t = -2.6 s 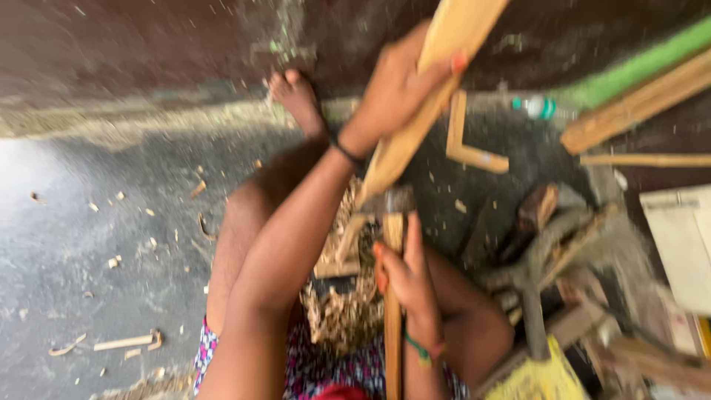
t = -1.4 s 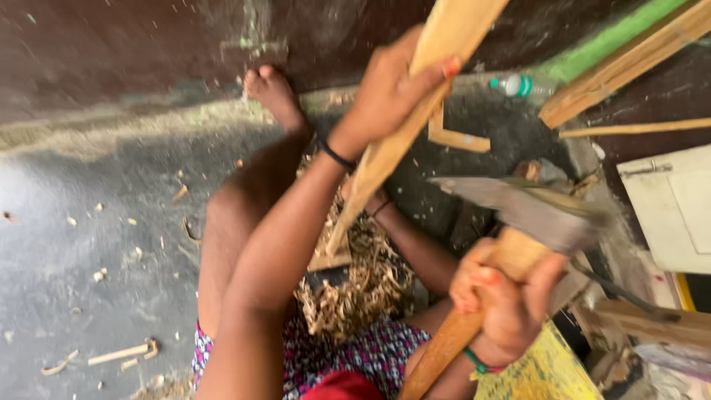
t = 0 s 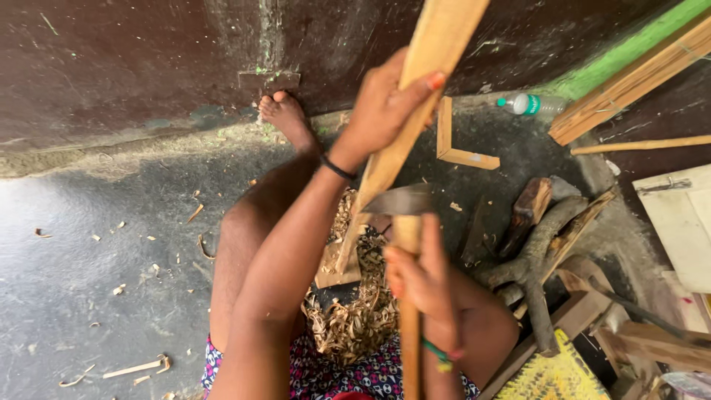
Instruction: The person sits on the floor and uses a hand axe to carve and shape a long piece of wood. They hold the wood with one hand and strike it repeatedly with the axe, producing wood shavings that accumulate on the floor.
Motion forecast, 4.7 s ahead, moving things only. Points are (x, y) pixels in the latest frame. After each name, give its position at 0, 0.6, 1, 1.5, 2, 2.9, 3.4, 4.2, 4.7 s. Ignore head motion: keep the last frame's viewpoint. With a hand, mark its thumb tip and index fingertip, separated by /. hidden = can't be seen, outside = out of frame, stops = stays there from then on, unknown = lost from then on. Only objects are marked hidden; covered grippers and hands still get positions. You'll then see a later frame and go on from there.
long tapered wooden plank: (407, 120) (399, 116) (399, 118) (396, 128) (394, 126) (392, 117) (395, 116) (395, 122) (393, 124)
hand axe with wooden handle: (408, 267) (393, 265) (509, 290) (398, 269) (403, 273) (383, 272) (482, 278) (475, 279) (449, 267)
left hand: (437, 75)/(438, 64) (427, 62)/(432, 46) (438, 57)/(442, 42) (442, 64)/(444, 40) (422, 64)/(420, 58) (423, 56)/(422, 47) (428, 54)/(428, 46) (432, 61)/(433, 52) (432, 64)/(435, 49)
right hand: (398, 250)/(418, 210) (378, 248)/(404, 205) (478, 280)/(518, 236) (395, 253)/(418, 216) (397, 261)/(417, 224) (372, 255)/(394, 213) (463, 269)/(472, 244) (451, 270)/(452, 250) (439, 255)/(445, 236)

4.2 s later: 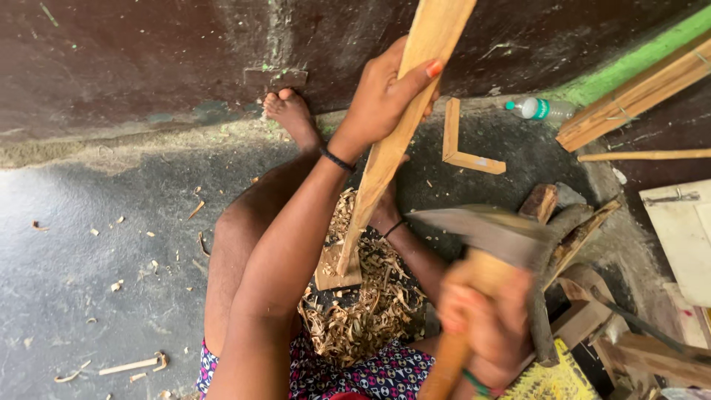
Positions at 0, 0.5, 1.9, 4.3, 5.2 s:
long tapered wooden plank: (400, 129) (398, 131) (394, 144) (350, 148) (359, 125)
hand axe with wooden handle: (478, 289) (452, 276) (421, 278) (383, 318) (374, 300)
left hand: (437, 69)/(439, 60) (438, 72)/(441, 57) (432, 76)/(438, 64) (345, 84)/(352, 90) (368, 120)/(364, 103)
right hand: (454, 279)/(455, 259) (442, 263)/(448, 244) (412, 261)/(440, 216) (363, 276)/(376, 246) (348, 253)/(359, 224)

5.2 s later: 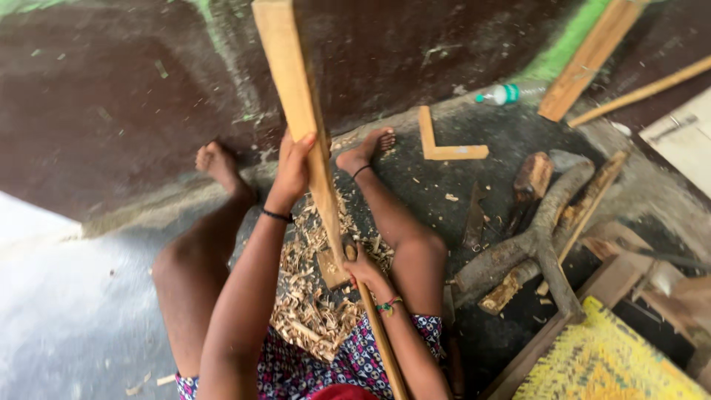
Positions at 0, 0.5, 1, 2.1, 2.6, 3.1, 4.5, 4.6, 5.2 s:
long tapered wooden plank: (309, 139) (357, 162) (349, 159) (316, 170) (325, 172) (341, 149) (365, 148) (363, 148) (354, 138)
hand axe with wooden handle: (369, 306) (378, 335) (393, 339) (380, 331) (384, 320) (373, 319) (387, 276) (392, 277) (363, 279)
left hand: (311, 133)/(315, 120) (381, 129)/(381, 108) (376, 100)/(380, 77) (335, 116)/(332, 102) (344, 106)/(357, 114) (366, 107)/(373, 102) (396, 138)/(388, 116) (396, 138)/(389, 116) (391, 116)/(383, 94)
right hand: (338, 261)/(351, 234) (343, 270)/(357, 240) (372, 303)/(384, 276) (353, 283)/(366, 256) (358, 277)/(375, 246) (350, 278)/(365, 248) (374, 258)/(401, 204) (381, 261)/(407, 212) (351, 262)/(375, 212)

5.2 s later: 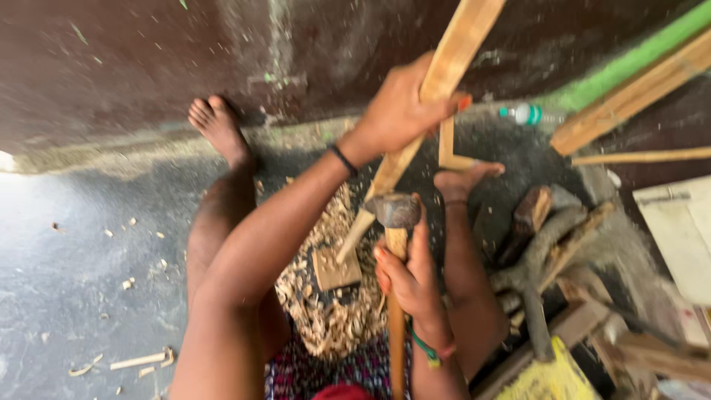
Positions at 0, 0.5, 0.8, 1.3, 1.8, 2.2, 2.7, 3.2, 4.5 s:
hand axe with wooden handle: (397, 272) (587, 320) (416, 264) (549, 309) (421, 266) (599, 329) (420, 261) (560, 318) (446, 266)
left hand: (467, 108)/(456, 83) (456, 102)/(451, 83) (454, 109)/(449, 82) (448, 104)/(436, 95) (450, 106)/(447, 84) (462, 110)/(457, 94) (464, 120)/(463, 99) (461, 112)/(457, 97) (458, 107)/(455, 95)
right hand: (385, 253)/(414, 204) (558, 337)/(549, 290) (404, 236)/(417, 220) (514, 302)/(494, 297) (411, 232)/(436, 184) (596, 336)/(567, 326) (410, 235)/(428, 194) (512, 275)/(503, 263) (436, 244)/(455, 223)

